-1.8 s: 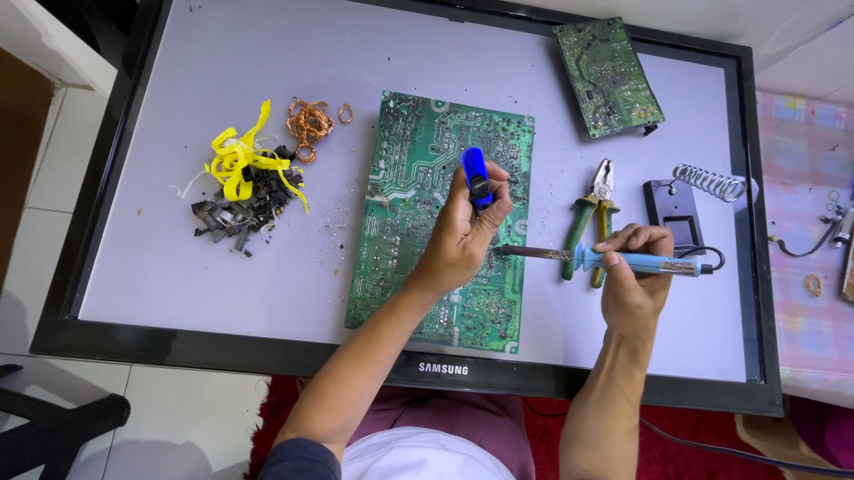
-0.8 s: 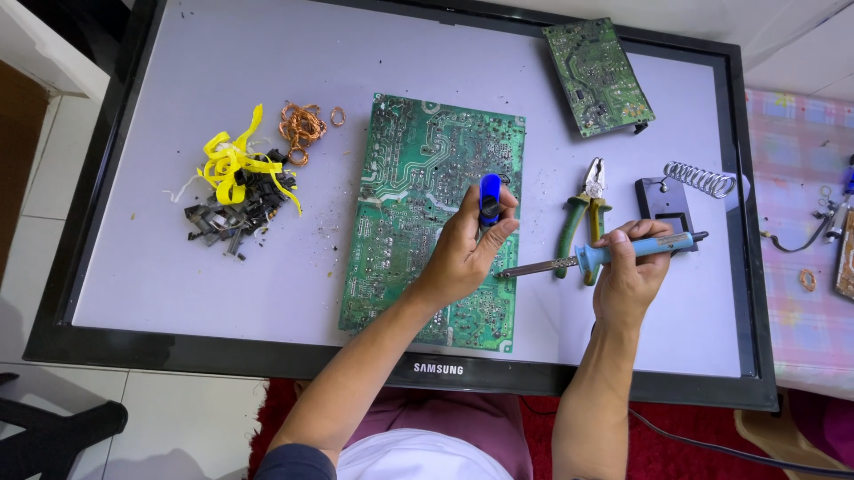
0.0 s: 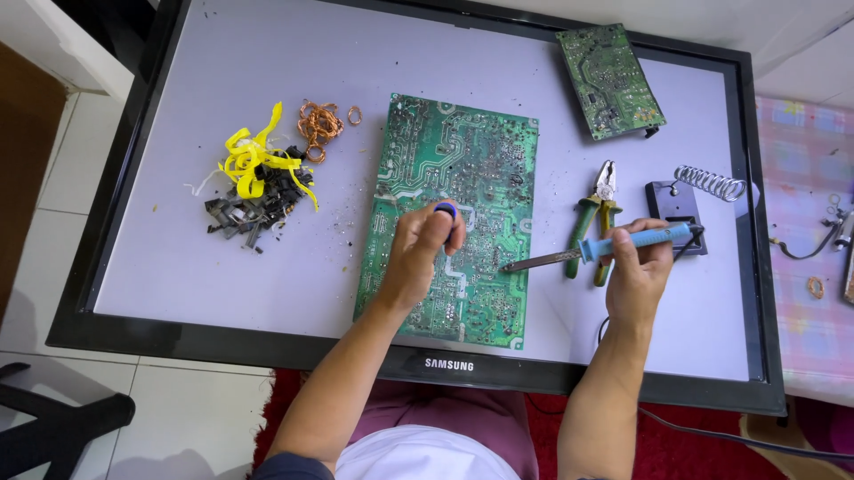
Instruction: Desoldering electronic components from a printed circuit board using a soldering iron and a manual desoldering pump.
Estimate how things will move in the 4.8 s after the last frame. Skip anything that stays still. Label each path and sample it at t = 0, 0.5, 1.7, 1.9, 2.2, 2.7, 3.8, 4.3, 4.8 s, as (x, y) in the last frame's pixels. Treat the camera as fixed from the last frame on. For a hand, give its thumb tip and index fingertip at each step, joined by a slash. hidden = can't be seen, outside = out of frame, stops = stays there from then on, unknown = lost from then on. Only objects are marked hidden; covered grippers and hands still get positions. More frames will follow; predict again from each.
blue desoldering pump: (446, 213) (429, 199) (481, 204) (486, 208) (488, 212) (471, 225) (452, 208) (443, 205) (455, 209)
light blue soldering iron: (607, 247) (610, 244) (603, 246) (605, 248) (621, 254) (614, 250) (589, 249) (583, 258) (600, 274)
left hand: (446, 216)/(461, 249) (438, 209)/(460, 218) (512, 222)/(512, 205) (515, 224)/(514, 209) (516, 227)/(517, 216) (496, 239)/(496, 231) (457, 219)/(479, 223) (467, 219)/(470, 201) (481, 224)/(483, 209)
right hand: (622, 230)/(635, 230) (632, 226)/(643, 228) (614, 232)/(625, 234) (625, 235)/(630, 234) (649, 236)/(654, 238) (642, 232)/(647, 235) (602, 229)/(615, 237) (584, 244)/(602, 245) (616, 258)/(631, 268)

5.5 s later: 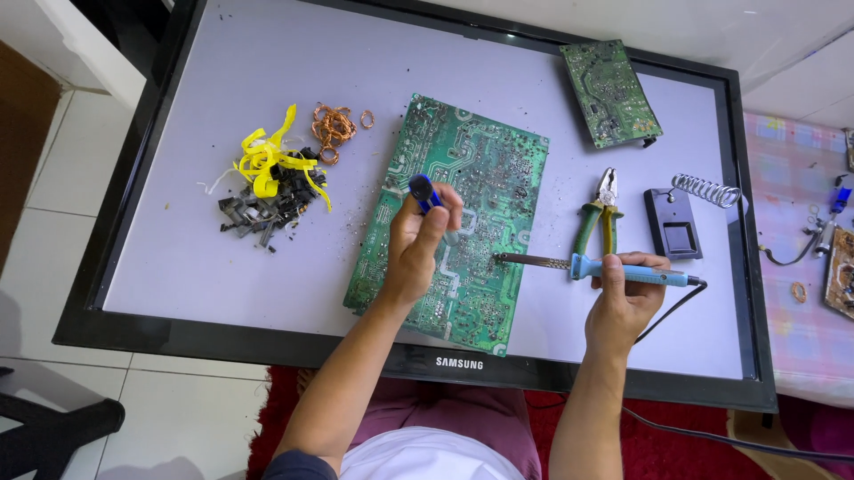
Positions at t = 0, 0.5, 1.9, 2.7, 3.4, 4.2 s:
blue desoldering pump: (426, 196) (469, 211) (433, 203) (430, 214) (433, 217) (455, 222)
light blue soldering iron: (596, 268) (596, 270) (602, 273) (596, 285) (586, 290) (589, 271)
left hand: (443, 208)/(459, 206) (474, 223)/(494, 237) (458, 215)/(462, 206) (462, 226)/(455, 204) (465, 231)/(460, 207) (483, 238)/(479, 213)
right hand: (616, 252)/(627, 263) (613, 255)/(627, 265) (622, 254)/(631, 265) (618, 271)/(627, 281) (595, 272)/(616, 287) (603, 248)/(615, 260)

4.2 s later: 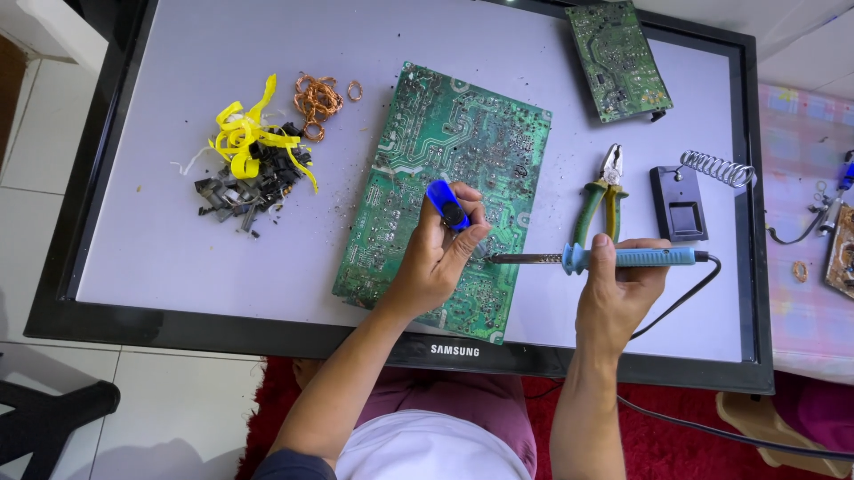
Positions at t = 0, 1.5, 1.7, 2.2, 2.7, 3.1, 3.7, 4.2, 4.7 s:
blue desoldering pump: (448, 208) (461, 214) (478, 228) (438, 227) (453, 226) (444, 209) (480, 213) (495, 224) (414, 204)
light blue soldering iron: (591, 259) (594, 294) (597, 290) (596, 287) (593, 285) (592, 276) (603, 283) (609, 289) (601, 281)
left hand: (479, 225)/(475, 198) (489, 231)/(487, 208) (501, 241)/(502, 230) (437, 239)/(465, 245) (456, 240)/(482, 239) (458, 229)/(476, 200) (503, 233)/(505, 209) (515, 242)/(516, 223) (440, 223)/(446, 201)
right hand: (607, 235)/(618, 247) (609, 293)/(618, 291) (614, 286)/(623, 284) (613, 284)/(627, 287) (605, 278)/(623, 286) (604, 255)/(620, 271) (620, 268)/(628, 277) (626, 274)/(637, 285) (619, 270)/(628, 281)

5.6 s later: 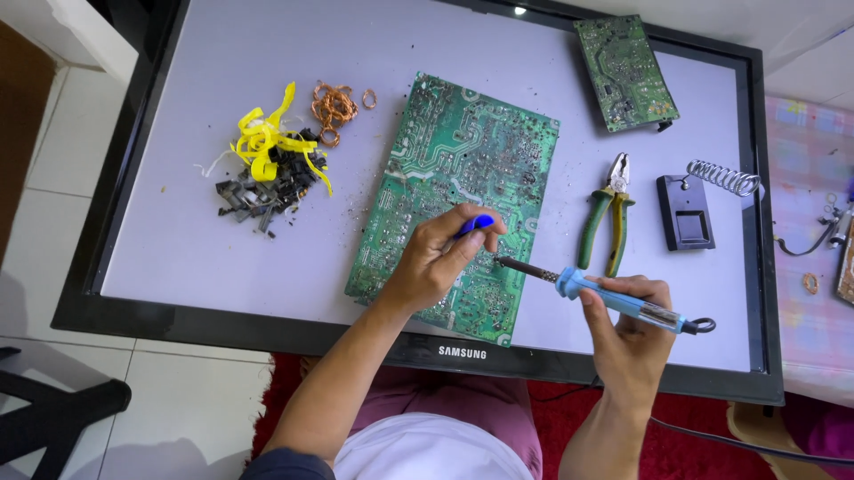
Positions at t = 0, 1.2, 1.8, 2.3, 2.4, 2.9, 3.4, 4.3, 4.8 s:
blue desoldering pump: (478, 225) (494, 220) (491, 226) (437, 216) (435, 223) (469, 210) (449, 195) (494, 211) (499, 221)
light blue soldering iron: (588, 288) (613, 296) (606, 289) (602, 289) (601, 289) (594, 259) (579, 254) (618, 278) (617, 279)
left hand: (482, 238)/(503, 233) (522, 241)/(519, 224) (515, 244)/(518, 233) (436, 228)/(464, 234) (424, 223)/(460, 249) (470, 222)/(493, 234) (475, 217)/(481, 201) (522, 230)/(520, 213) (520, 238)/(522, 233)
right hand: (586, 293)/(611, 284) (623, 297)/(638, 296) (618, 289)/(634, 291) (614, 286)/(629, 288) (608, 284)/(626, 287) (594, 240)/(618, 249) (566, 237)/(591, 245) (638, 265)/(640, 280) (638, 269)/(640, 282)

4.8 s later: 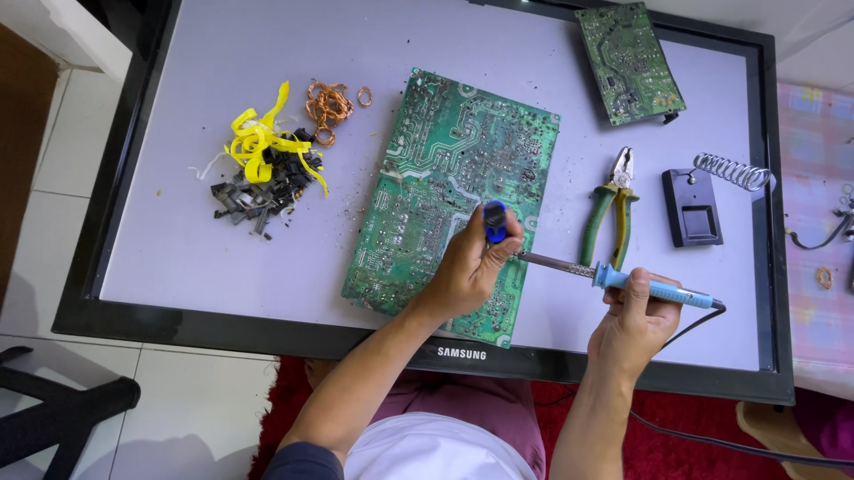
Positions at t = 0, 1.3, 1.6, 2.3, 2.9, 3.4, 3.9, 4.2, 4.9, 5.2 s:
blue desoldering pump: (495, 223) (464, 213) (451, 193) (472, 213) (482, 218) (438, 204) (456, 232) (468, 216) (425, 193) (447, 197)
light blue soldering iron: (619, 279) (585, 250) (572, 263) (606, 259) (622, 269) (607, 273) (598, 275) (590, 272) (599, 258) (604, 258)
left hand: (517, 240)/(519, 235) (467, 225)/(496, 213) (454, 210)/(482, 202) (503, 235)/(504, 210) (509, 235)/(510, 216) (467, 225)/(473, 207) (463, 234)/(473, 259) (470, 232)/(489, 239) (464, 218)/(462, 193) (478, 215)/(475, 194)
right hand: (641, 268)/(643, 282) (578, 242)/(594, 238) (554, 258)/(572, 251) (614, 252)/(622, 250) (643, 264)/(644, 265) (625, 264)/(630, 264) (603, 267)/(615, 265) (586, 265)/(599, 260) (594, 249)/(608, 247) (613, 248)/(621, 248)

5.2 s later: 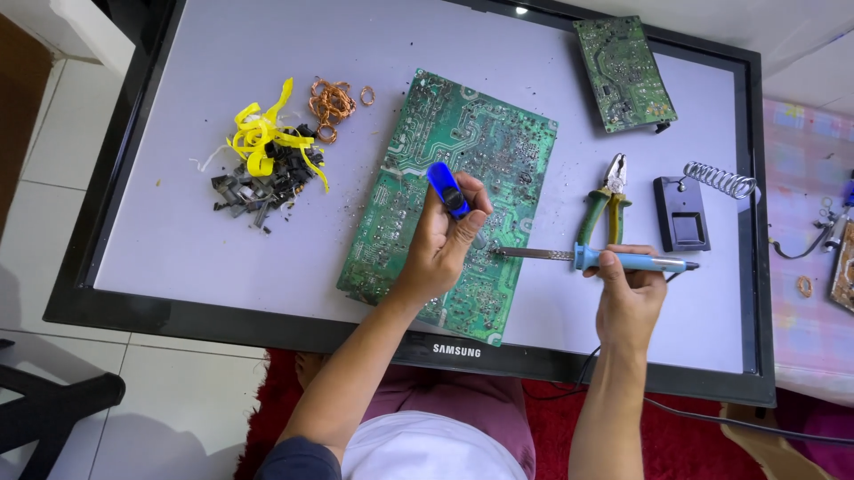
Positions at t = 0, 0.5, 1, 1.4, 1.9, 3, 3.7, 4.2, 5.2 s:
blue desoldering pump: (450, 192) (449, 198) (477, 210) (440, 196) (443, 219) (460, 194) (493, 209) (425, 186) (426, 189)
light blue soldering iron: (598, 259) (590, 260) (609, 267) (597, 271) (588, 276) (596, 264) (610, 276) (599, 272) (571, 267)
left hand: (480, 211)/(477, 191) (480, 215)/(479, 196) (501, 229)/(505, 221) (467, 213)/(467, 202) (448, 220)/(473, 248) (482, 215)/(490, 190) (513, 228)/(516, 214) (442, 205)/(456, 203) (462, 217)/(460, 187)
right hand: (608, 249)/(615, 249) (606, 254)/(607, 252) (627, 262)/(630, 261) (611, 265)/(616, 265) (592, 266)/(606, 264) (609, 254)/(614, 261) (632, 267)/(629, 272) (619, 263)/(620, 267) (567, 260)/(579, 261)

